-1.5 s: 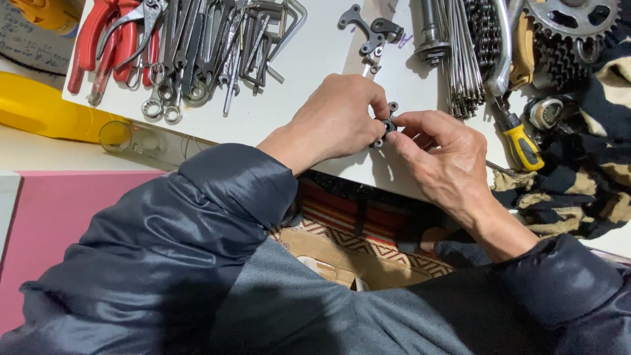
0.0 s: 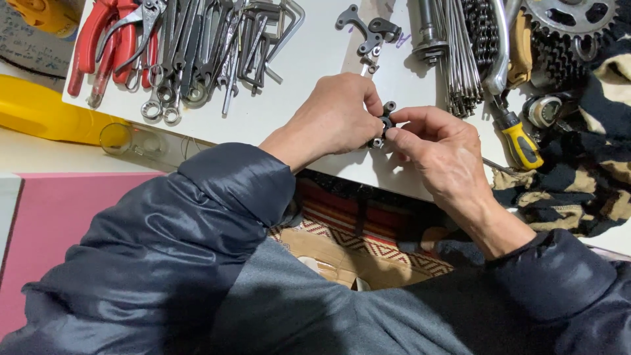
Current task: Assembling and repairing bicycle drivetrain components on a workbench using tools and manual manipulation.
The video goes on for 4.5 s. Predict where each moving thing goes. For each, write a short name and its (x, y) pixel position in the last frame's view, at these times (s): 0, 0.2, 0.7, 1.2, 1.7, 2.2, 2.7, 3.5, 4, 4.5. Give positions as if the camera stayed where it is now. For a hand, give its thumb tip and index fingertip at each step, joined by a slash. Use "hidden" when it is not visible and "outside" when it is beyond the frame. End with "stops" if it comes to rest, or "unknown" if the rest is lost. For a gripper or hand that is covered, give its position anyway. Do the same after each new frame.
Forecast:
left hand: (372, 126)/(372, 126) (368, 127)/(373, 128) (367, 124)/(371, 124) (370, 130)/(372, 128) (370, 123)/(373, 122) (367, 121)/(376, 121) (378, 124)/(383, 129) (371, 102)/(371, 115) (342, 64)/(334, 70) (373, 54)/(357, 72)
right hand: (386, 132)/(389, 118) (387, 133)/(388, 121) (390, 132)/(389, 119) (392, 132)/(390, 119) (390, 133)/(391, 119) (391, 132)/(392, 119) (391, 132)/(390, 119) (395, 132)/(393, 120) (432, 133)/(429, 120) (528, 128)/(526, 102)

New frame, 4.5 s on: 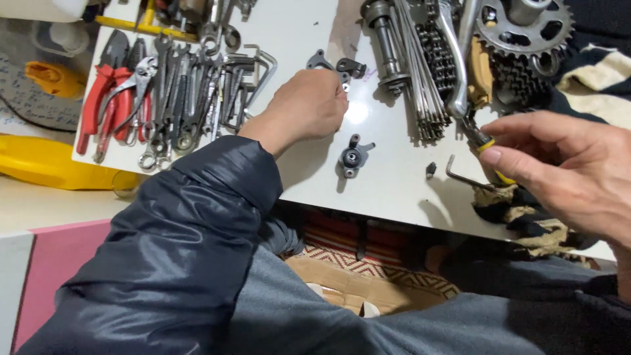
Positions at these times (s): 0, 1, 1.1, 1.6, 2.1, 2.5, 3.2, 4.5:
small black lever arm with square hole: (351, 67) (351, 67) (351, 67) (351, 67) (351, 67) (351, 67) (357, 61) (503, 107)
black and tan striped rag: (523, 217) (523, 217) (523, 217) (523, 217) (523, 217) (523, 217) (523, 217) (570, 209)
left hand: (339, 93)/(325, 111) (389, 131)/(406, 132) (410, 119)/(413, 119) (401, 42)/(394, 54) (320, 54)/(321, 51) (335, 62)/(340, 53) (354, 60)/(344, 55) (503, 107)/(499, 109)
right hand: (484, 152)/(481, 127) (518, 153)/(517, 129) (514, 150)/(515, 127) (524, 137)/(511, 136) (485, 136)/(481, 130) (481, 127)/(478, 114) (475, 144)/(476, 130) (558, 226)/(554, 203)

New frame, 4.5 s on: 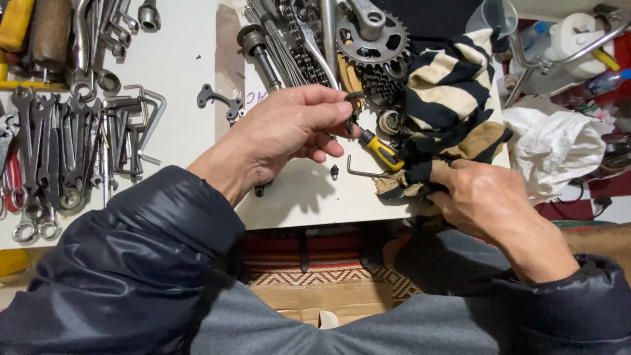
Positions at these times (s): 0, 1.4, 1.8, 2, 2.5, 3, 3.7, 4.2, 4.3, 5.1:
small black lever arm with square hole: (352, 108) (379, 136) (376, 133) (372, 133) (377, 131) hidden hidden (377, 133) (377, 134) (377, 144)
black and tan striped rag: (434, 177) (426, 194) (419, 194) (412, 190) (404, 182) (398, 175) (400, 168) (400, 179) (401, 175) (397, 183)
left hand: (352, 109)/(354, 111) (380, 144)/(382, 141) (381, 137)/(383, 138) (376, 139)/(384, 127) (388, 148)/(383, 124) (384, 131)/(381, 140) (383, 131)/(364, 137) (384, 135)/(370, 141) (389, 132)/(376, 139) (383, 140)/(370, 144)
right hand: (436, 194)/(430, 176) (399, 162)/(395, 152) (393, 156)/(385, 136) (389, 154)/(378, 137) (389, 137)/(389, 124) (408, 122)/(414, 107) (404, 125)/(420, 110) (385, 134)/(393, 131) (387, 126)/(401, 120) (374, 146)/(382, 135)

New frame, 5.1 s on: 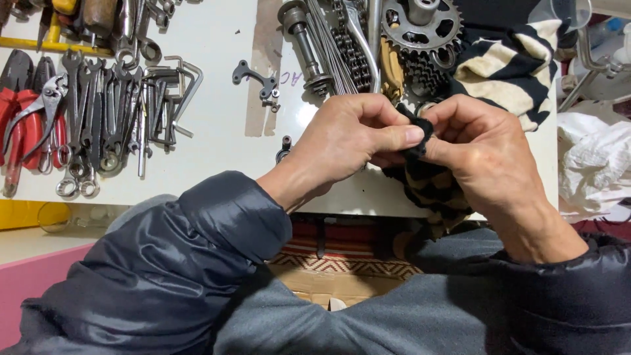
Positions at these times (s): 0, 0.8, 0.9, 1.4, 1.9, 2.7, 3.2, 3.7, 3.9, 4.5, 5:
small black lever arm with square hole: (414, 138) (408, 134) (409, 131) (411, 123) (420, 135) (424, 131) (427, 129) stops
black and tan striped rag: (430, 182) (429, 182) (429, 182) (438, 157) (434, 171) (437, 161) (437, 165) (436, 164) (432, 164) (439, 166) (440, 165)
left hand: (422, 134)/(406, 138) (419, 125)/(406, 132) (420, 127)/(405, 134) (408, 105)/(395, 114) (424, 121)/(406, 125) (420, 123)/(425, 128) (423, 132)/(425, 139) (424, 126)/(424, 135) (418, 114)/(426, 121) (424, 120)/(425, 128) (420, 118)/(426, 129)
right hand: (409, 140)/(420, 128) (406, 135)/(419, 133) (403, 136)/(419, 132) (460, 112)/(479, 94) (444, 101)/(464, 90) (453, 112)/(466, 96) (446, 102)/(466, 92) (458, 98)/(474, 88) (443, 123)/(450, 106) (454, 102)/(468, 91) (452, 100)/(466, 90)

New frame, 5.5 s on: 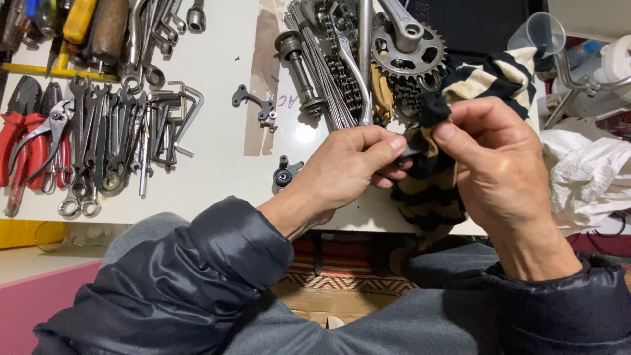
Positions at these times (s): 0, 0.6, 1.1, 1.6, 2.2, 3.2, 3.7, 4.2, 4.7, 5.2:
small black lever arm with square hole: (408, 154) (403, 154) (405, 155) (411, 159) (417, 163) (405, 149) (394, 143) (406, 155) (417, 166) hidden
black and tan striped rag: (430, 182) (431, 181) (430, 182) (429, 194) (434, 199) (430, 199) (429, 190) (429, 205) (434, 200) (430, 205)
left hand: (403, 140)/(412, 153) (402, 139)/(413, 156) (405, 141)/(413, 156) (412, 160)/(427, 143) (412, 167)/(421, 154) (414, 159)/(405, 138) (416, 155)/(408, 154) (411, 183)/(406, 178) (419, 188)/(411, 186) (416, 191)/(404, 180)
right hand: (438, 129)/(448, 115) (440, 137)/(452, 124) (442, 141)/(449, 125) (423, 156)/(428, 141) (430, 156)/(429, 128) (423, 164)/(427, 140) (433, 148)/(436, 130) (412, 168)/(408, 152) (440, 152)/(441, 133) (428, 174)/(428, 145)

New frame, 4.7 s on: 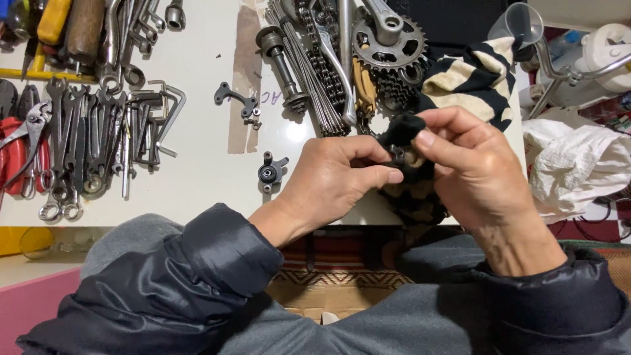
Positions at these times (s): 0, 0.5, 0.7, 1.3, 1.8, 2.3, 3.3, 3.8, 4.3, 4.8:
small black lever arm with square hole: (396, 155) hidden hidden hidden hidden hidden (376, 165) (369, 177) (369, 182) (372, 177)
black and tan striped rag: (414, 187) (411, 193) (416, 191) (414, 188) (414, 193) (412, 192) (390, 207) stops
left hand: (400, 176)/(392, 175) (396, 179)/(383, 168) (395, 168)/(393, 165) (399, 161)/(401, 159) (401, 167)/(399, 162) (409, 167)/(399, 169) (385, 172)/(376, 172) (374, 181)/(363, 183) (370, 189)/(359, 186) (375, 181)/(362, 181)
right hand: (418, 140)/(419, 121) (408, 162)/(407, 134) (425, 165)/(416, 132) (428, 166)/(426, 138) (425, 185)/(418, 141) (430, 170)/(417, 132) (400, 168)/(398, 162) (384, 175)/(383, 175) (381, 179)/(381, 181) (399, 176)/(406, 181)

